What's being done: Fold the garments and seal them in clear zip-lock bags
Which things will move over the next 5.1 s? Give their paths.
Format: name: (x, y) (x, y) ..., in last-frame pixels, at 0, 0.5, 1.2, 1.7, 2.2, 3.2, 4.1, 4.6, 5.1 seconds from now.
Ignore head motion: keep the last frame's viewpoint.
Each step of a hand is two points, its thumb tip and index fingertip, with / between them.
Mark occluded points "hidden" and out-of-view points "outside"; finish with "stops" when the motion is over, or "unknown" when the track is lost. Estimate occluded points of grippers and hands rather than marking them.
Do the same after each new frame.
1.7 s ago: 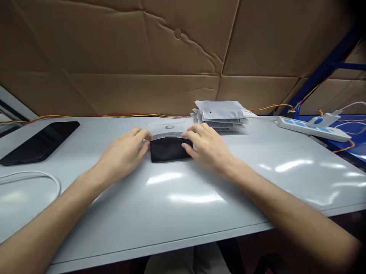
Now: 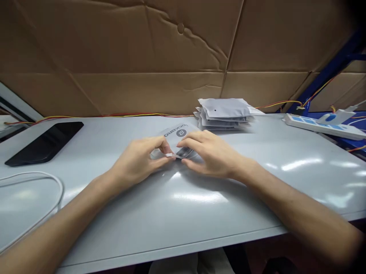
frosted zip bag with logo: (178, 139) (176, 140) (174, 137) (175, 131) (176, 152) (130, 127) (122, 123) stops
frosted zip bag with barcode label: (225, 107) (225, 107) (225, 107) (225, 107) (225, 107) (225, 107) (176, 136) (174, 171) (176, 172)
navy blue garment: hidden hidden hidden hidden hidden hidden (180, 133) (180, 162) (181, 163)
left hand: (175, 157)/(169, 157) (172, 161)/(173, 163) (168, 158)/(169, 160) (157, 145)/(156, 143) (162, 166)/(171, 163) (148, 134)/(141, 128) (173, 142)/(176, 135) (183, 161)/(173, 163) (188, 175)/(192, 151)
right hand: (185, 160)/(178, 149) (180, 159)/(180, 159) (182, 155)/(183, 158) (201, 137)/(200, 141) (205, 138)/(204, 138) (235, 107)/(244, 107) (180, 172)/(180, 158) (206, 132)/(208, 139) (205, 135)/(206, 143)

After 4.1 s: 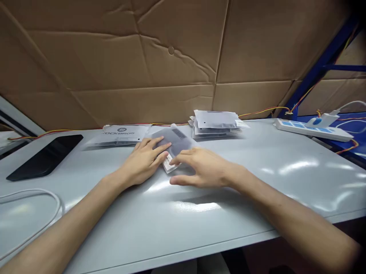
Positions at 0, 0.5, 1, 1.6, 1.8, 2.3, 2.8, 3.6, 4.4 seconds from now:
frosted zip bag with barcode label: (170, 145) (169, 179) (171, 180) (184, 196) (184, 196) (183, 189) (172, 170) (169, 176) (169, 175)
navy blue garment: (173, 142) (174, 170) (175, 171) (186, 182) (187, 181) (187, 176) (176, 164) (172, 165) (174, 167)
left hand: (167, 151)/(171, 144) (175, 169)/(167, 171) (180, 183)/(185, 159) (188, 197)/(196, 170) (189, 195)/(196, 170) (188, 181)/(192, 165) (176, 161)/(179, 152) (178, 170)/(181, 155) (183, 175)/(184, 152)
right hand: (171, 180)/(172, 167) (198, 140)/(201, 147) (198, 143)/(200, 150) (196, 144)/(198, 152) (196, 145)/(199, 152) (195, 151)/(198, 156) (196, 160)/(201, 166) (194, 155)/(195, 158) (186, 161)/(194, 169)

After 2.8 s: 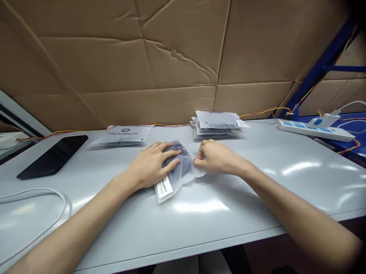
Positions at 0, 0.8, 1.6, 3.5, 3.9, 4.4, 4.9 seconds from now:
frosted zip bag with barcode label: (176, 170) (173, 174) (172, 172) (140, 182) stops
navy blue garment: (179, 164) (176, 165) (177, 166) hidden (199, 159) (204, 157) (204, 158)
left hand: (180, 160)/(182, 153) (181, 169)/(184, 155) (187, 174)/(187, 152) (169, 156)/(168, 155) (177, 171)/(187, 165) (183, 169)/(182, 165) (183, 169)/(182, 165)
right hand: (199, 160)/(203, 166) (197, 155)/(197, 158) (189, 161)/(197, 168) unknown

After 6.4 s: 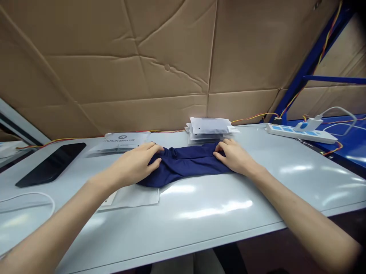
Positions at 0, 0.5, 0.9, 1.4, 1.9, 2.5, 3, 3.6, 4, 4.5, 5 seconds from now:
navy blue garment: (184, 163) (183, 162) (183, 161) (183, 161) (183, 161) (186, 163) (188, 171) (188, 177) (187, 185) (188, 187) (189, 189)
left hand: (160, 159)/(163, 154) (158, 161)/(160, 157) (158, 161)/(160, 158) (157, 161)/(158, 160) (156, 157)/(156, 159) (151, 162)/(152, 169) (165, 162)/(163, 160) (164, 166)/(158, 171) (164, 165)/(162, 164) (164, 168)/(163, 164) (170, 163)/(171, 164)
right hand: (215, 152)/(217, 154) (215, 153)/(217, 154) (215, 153)/(217, 154) (216, 154)/(216, 155) (219, 155)/(219, 158) (222, 158)/(228, 161) (216, 158)/(216, 157) (215, 163)/(216, 161) (214, 161)/(216, 161) (216, 164)/(215, 161) (221, 161)/(219, 163)

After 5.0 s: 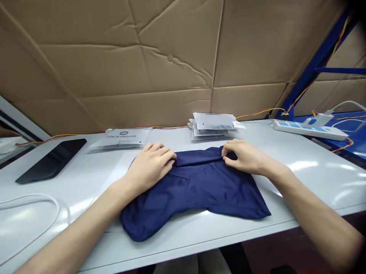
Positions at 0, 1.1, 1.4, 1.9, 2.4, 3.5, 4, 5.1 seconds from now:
navy blue garment: (193, 186) (192, 179) (192, 177) (193, 177) (193, 178) (192, 183) (191, 189) (189, 190)
left hand: (174, 160)/(175, 161) (171, 154)/(171, 150) (171, 154)/(171, 149) (172, 154)/(173, 148) (172, 154)/(172, 149) (173, 158)/(171, 153) (172, 147)/(173, 149) (172, 152)/(172, 154)
right hand: (227, 158)/(225, 160) (215, 149)/(213, 149) (215, 149)/(214, 149) (216, 150)/(215, 149) (217, 148)/(217, 148) (217, 149)/(218, 149) (218, 145)/(216, 141) (222, 151)/(226, 157)

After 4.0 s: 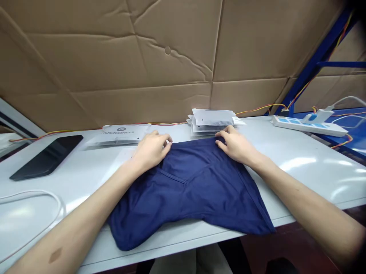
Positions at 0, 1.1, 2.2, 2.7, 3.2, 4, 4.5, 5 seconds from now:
navy blue garment: (190, 186) (188, 186) (190, 162) (188, 160) (187, 157) (182, 152) stops
left hand: (170, 143)/(171, 145) (170, 148)/(170, 150) (174, 160)/(173, 148) (152, 179)/(154, 170) (137, 180)/(138, 178) (148, 147)/(148, 143) (146, 151)/(144, 151) (143, 143)/(138, 141)
right hand: (217, 141)/(215, 137) (221, 147)/(225, 153) (220, 140)/(221, 142) (231, 158)/(227, 159) (247, 168)/(243, 168) (222, 141)/(217, 141) (220, 146)/(221, 148) (221, 142)/(221, 140)

